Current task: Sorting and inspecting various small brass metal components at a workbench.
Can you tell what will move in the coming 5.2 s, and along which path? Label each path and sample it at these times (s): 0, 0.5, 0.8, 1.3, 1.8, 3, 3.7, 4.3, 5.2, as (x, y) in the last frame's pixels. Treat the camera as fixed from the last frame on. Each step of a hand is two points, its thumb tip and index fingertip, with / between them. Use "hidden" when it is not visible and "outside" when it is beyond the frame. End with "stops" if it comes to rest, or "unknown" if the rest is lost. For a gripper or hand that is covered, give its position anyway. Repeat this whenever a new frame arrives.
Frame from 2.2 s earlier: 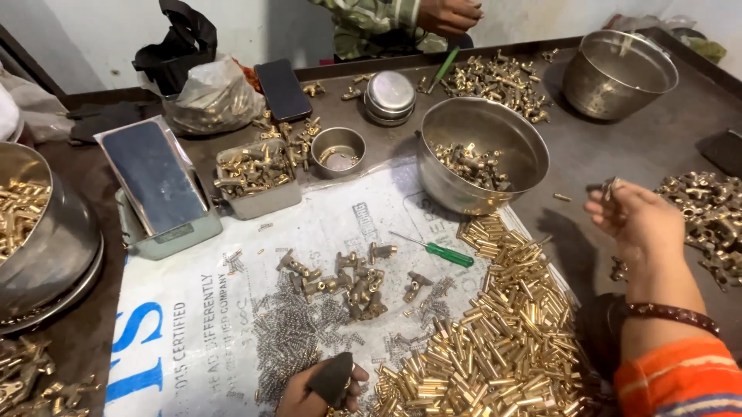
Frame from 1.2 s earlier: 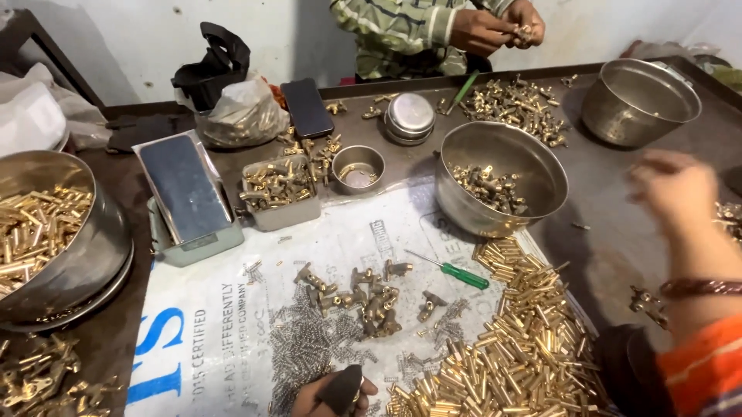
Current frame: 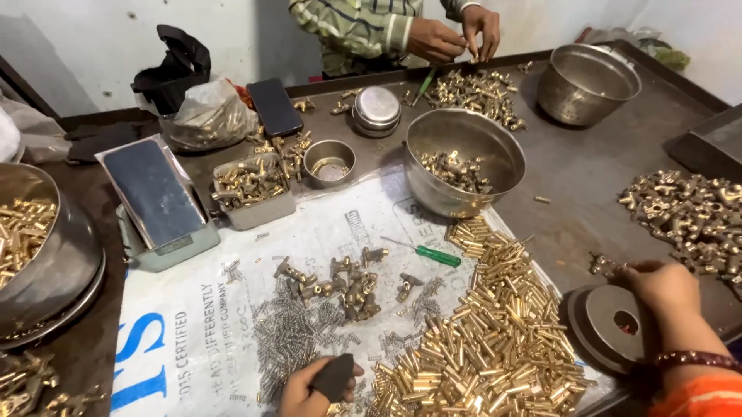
brass T-shaped fitting: (621, 271) (624, 272) (626, 271) (629, 278) (636, 281) (607, 234) (559, 229) (535, 236) (544, 192)
right hand: (620, 270)/(635, 270) (629, 283)/(643, 274) (631, 282)/(642, 272) (638, 295)/(642, 269) (656, 276)/(641, 274) (621, 244)/(612, 233) (587, 233)/(569, 221) (567, 232)/(546, 226) (550, 169)/(546, 160)

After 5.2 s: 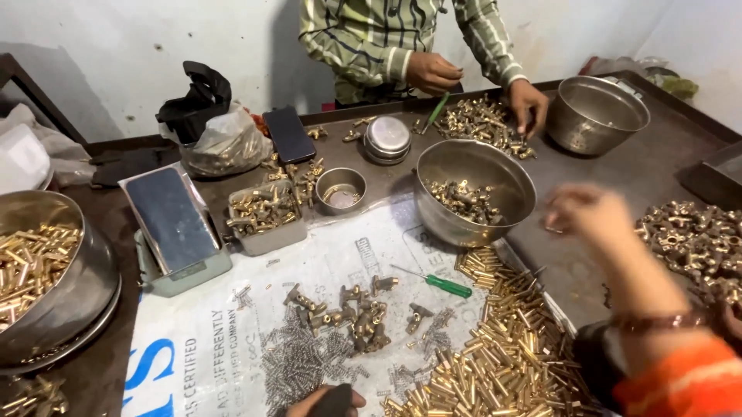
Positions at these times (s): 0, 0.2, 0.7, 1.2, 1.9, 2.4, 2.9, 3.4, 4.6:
dark sandpaper piece: (333, 401) (338, 407) (341, 402) (336, 405) (328, 400) (322, 402) (321, 405) stops
brass T-shaped fitting: hidden hidden hidden hidden hidden hidden hidden (732, 326) (695, 325)
left hand: (339, 392)/(351, 399) (346, 405)/(355, 390) (343, 406)/(361, 397) (345, 398)/(361, 402) (335, 393)/(355, 403) (330, 387)/(350, 403) (327, 391)/(348, 407) stops
right hand: (558, 203)/(554, 193) (482, 283)/(475, 271) (429, 355)/(419, 340) (398, 348)/(401, 340) (408, 357)/(409, 350) (560, 314)/(559, 300) (711, 319)/(740, 290) (718, 333)/(731, 321) (684, 331)/(700, 322)

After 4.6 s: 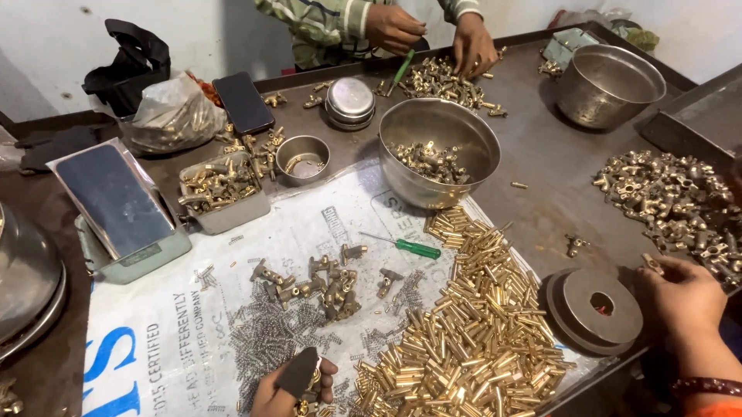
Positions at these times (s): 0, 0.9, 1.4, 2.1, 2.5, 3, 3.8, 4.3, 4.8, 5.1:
right hand: (643, 271)/(657, 262) (697, 273)/(722, 266) (679, 255)/(677, 258) (678, 257)/(708, 264) (689, 258)/(721, 269) (692, 258)/(723, 269) (641, 234)/(686, 219) (612, 222)/(650, 166) (621, 177)/(643, 130) (631, 236)/(649, 242)

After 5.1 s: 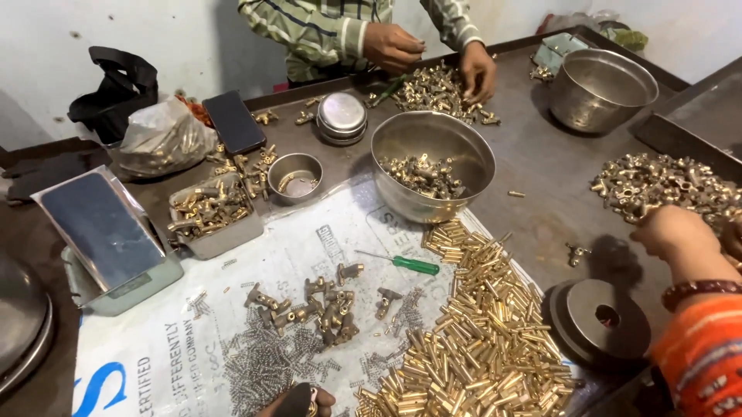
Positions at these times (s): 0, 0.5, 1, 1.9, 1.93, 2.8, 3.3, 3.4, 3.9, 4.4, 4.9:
dark sandpaper piece: (294, 401) (299, 392) (294, 384) (323, 378) (323, 378) (331, 383) (314, 392) (309, 392) (306, 400) (292, 400) outside
handful of brass fittings: (312, 405) outside outside outside outside outside outside outside outside outside (314, 416)
left hand: (305, 383)/(322, 400) (310, 380)/(330, 388) (296, 382)/(326, 393) (320, 385)/(335, 386) (321, 387)/(335, 386) (332, 385)/(347, 379) (322, 387)/(348, 397) (316, 386)/(340, 396) (315, 387)/(329, 408) (285, 378)/(323, 368) outside/(242, 410)
right hand: (631, 243)/(650, 248) (417, 326)/(410, 294) (383, 334)/(386, 325) (337, 415)/(334, 398) (337, 416)/(333, 399) outside/(353, 409) outside/(375, 409) outside/(388, 406) (664, 260)/(647, 260) (473, 288)/(475, 267) (445, 283)/(438, 263)

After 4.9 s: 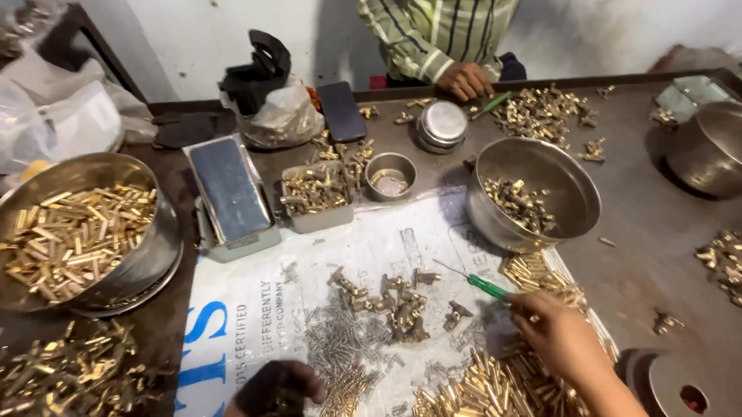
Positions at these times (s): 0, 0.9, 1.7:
handful of brass fittings: (366, 406) (376, 409) (353, 414)
left hand: (285, 386)/(298, 377) outside/(397, 399) outside/(376, 366)
right hand: (516, 315)/(511, 292) (415, 379)/(409, 368) (421, 380)/(415, 357)

